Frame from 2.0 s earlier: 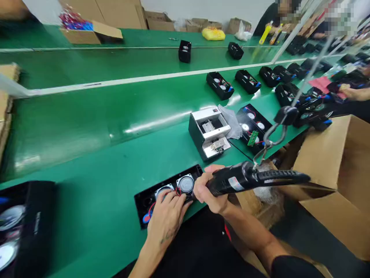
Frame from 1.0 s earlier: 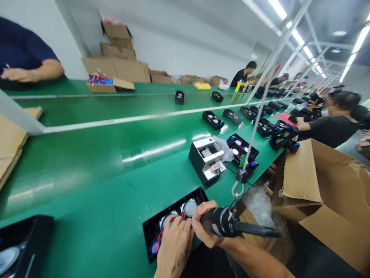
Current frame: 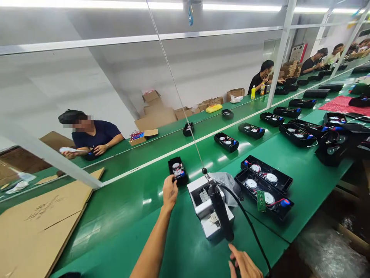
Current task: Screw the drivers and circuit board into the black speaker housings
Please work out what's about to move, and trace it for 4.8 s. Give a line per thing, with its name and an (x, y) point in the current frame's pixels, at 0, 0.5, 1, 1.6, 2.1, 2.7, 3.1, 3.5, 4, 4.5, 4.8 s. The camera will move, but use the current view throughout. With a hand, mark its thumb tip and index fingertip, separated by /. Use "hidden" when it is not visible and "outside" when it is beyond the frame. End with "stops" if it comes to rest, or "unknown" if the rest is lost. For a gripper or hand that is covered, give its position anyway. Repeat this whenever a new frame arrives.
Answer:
black speaker housing with drivers: (178, 171) (185, 168) stops
left hand: (178, 181)/(174, 176) outside outside outside outside outside outside outside outside outside outside

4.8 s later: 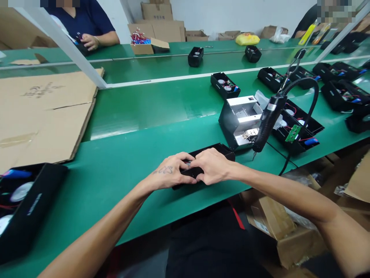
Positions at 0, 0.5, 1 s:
black electric screwdriver: (268, 124) (263, 119) (327, 98)
black speaker housing with drivers: (199, 164) (199, 175) (201, 171)
left hand: (197, 181)/(191, 180) (197, 195)/(195, 191) (198, 185)/(197, 184)
right hand: (197, 177)/(189, 171) (255, 131)/(263, 124) (281, 106)/(290, 99)

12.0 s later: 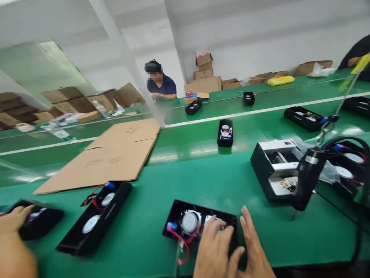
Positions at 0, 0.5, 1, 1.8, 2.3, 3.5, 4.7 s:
black electric screwdriver: (308, 179) (308, 179) (308, 179) (308, 179) (308, 179) (308, 179) (359, 159)
black speaker housing with drivers: (199, 230) (237, 229) (233, 221) (239, 229) (236, 227) (234, 210) (232, 221)
right hand: (234, 256)/(242, 221) (280, 254)/(280, 245) (244, 232)/(238, 224) (245, 250)/(238, 254) (247, 253)/(237, 252) (232, 225)/(223, 217) (312, 155)/(323, 159)

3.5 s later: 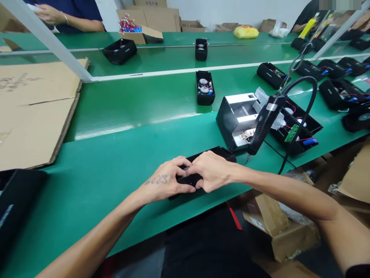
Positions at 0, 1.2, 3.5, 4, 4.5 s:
black electric screwdriver: (265, 124) (305, 102) hidden (337, 105) (279, 111)
black speaker housing with drivers: (199, 170) (198, 180) (204, 178) (193, 182) (195, 182)
left hand: (195, 189)/(188, 188) (194, 195)/(195, 195) (201, 193)/(207, 185) (184, 199)/(187, 197) (208, 195)/(209, 185)
right hand: (197, 184)/(188, 180) (274, 102)/(281, 105) unknown

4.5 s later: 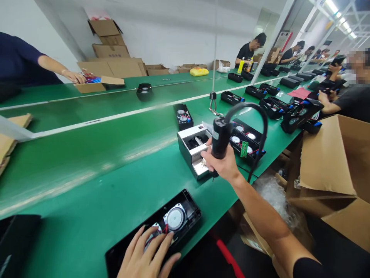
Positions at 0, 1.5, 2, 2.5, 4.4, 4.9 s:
black electric screwdriver: (220, 141) (211, 259) (242, 169) (215, 152) stops
black speaker housing with drivers: (159, 234) (150, 240) (151, 246) (141, 169) (144, 129) (144, 129)
black speaker housing with drivers: (16, 246) (16, 246) (16, 246) (16, 246) (141, 245) (135, 243)
left hand: (173, 247)/(174, 233) (171, 246)/(178, 241) outside/(126, 269) (138, 192)/(143, 190) unknown
right hand: (201, 152)/(208, 146) (159, 272)/(168, 253) (214, 173)/(222, 164) (205, 193)/(208, 183) (148, 239)/(154, 236) (173, 232)/(166, 240)

